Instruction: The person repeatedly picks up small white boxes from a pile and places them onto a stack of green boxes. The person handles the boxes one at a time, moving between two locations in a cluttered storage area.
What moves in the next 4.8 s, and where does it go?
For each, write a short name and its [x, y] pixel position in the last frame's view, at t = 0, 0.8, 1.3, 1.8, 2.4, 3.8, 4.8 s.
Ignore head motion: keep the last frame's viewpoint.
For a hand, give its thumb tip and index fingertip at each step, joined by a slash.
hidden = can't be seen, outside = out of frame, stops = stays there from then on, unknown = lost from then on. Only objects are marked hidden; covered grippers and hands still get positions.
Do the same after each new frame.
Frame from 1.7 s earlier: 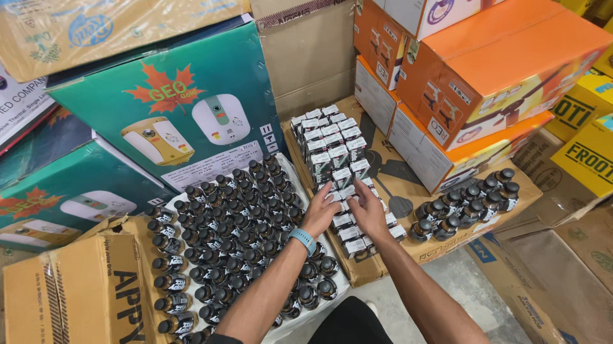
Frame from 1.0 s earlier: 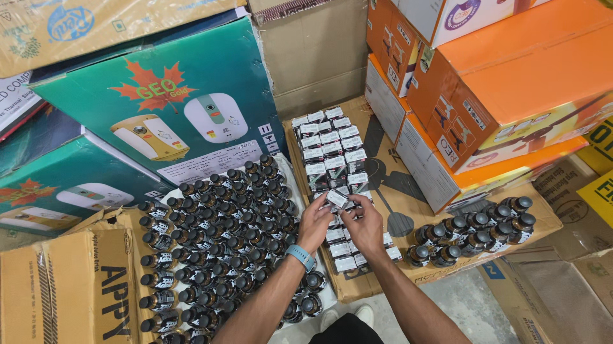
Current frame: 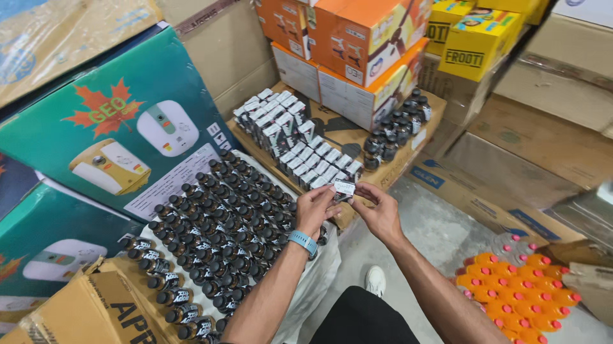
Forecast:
small white-topped black drink carton: [344, 189] [567, 326] outside outside outside outside outside
left hand: [336, 188]/[334, 186] [564, 325]/[550, 311] outside outside outside outside outside
right hand: [350, 202]/[356, 183] outside/[597, 333] outside outside outside outside outside

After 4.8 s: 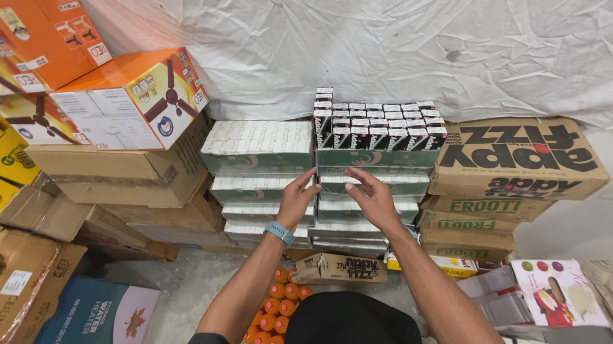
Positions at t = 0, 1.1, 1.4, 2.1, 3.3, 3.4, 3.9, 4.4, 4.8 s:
left hand: [320, 185]/[316, 168] outside outside outside outside outside outside outside outside
right hand: [346, 187]/[349, 167] outside outside outside outside outside outside outside outside

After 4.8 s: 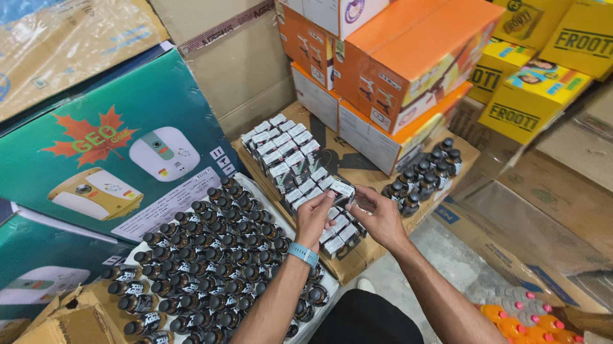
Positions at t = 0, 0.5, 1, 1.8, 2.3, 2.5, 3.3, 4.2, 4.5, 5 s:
small white-topped black drink carton: [342, 192] [431, 264] outside outside outside outside outside outside outside outside
left hand: [332, 194]/[329, 190] [419, 264]/[414, 249] outside outside outside outside outside outside outside outside
right hand: [345, 207]/[350, 184] [430, 288]/[447, 263] outside outside outside outside outside outside outside outside

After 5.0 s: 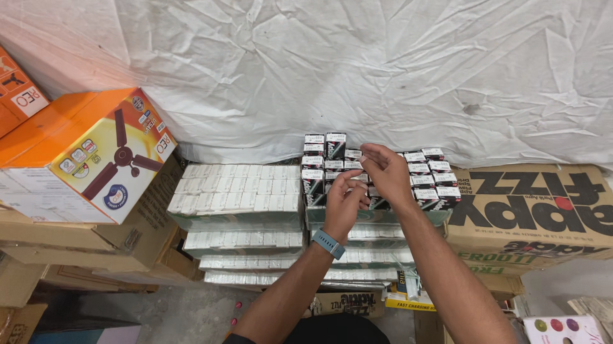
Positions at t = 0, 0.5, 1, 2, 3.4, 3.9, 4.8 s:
left hand: [362, 186]/[361, 173] [353, 263]/[354, 243] outside outside outside outside outside
right hand: [361, 160]/[362, 144] [369, 247]/[368, 222] outside/[303, 320] outside outside outside outside

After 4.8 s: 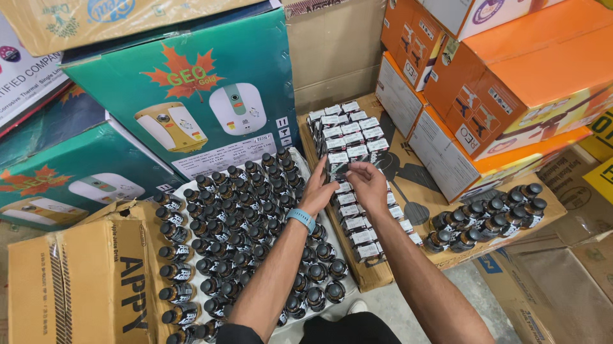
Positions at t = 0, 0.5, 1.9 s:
small white-topped black drink carton: [338, 163] [332, 175] outside
left hand: [337, 186]/[326, 157] [333, 181]/[330, 158] outside
right hand: [347, 174]/[351, 163] [339, 187]/[349, 170] outside

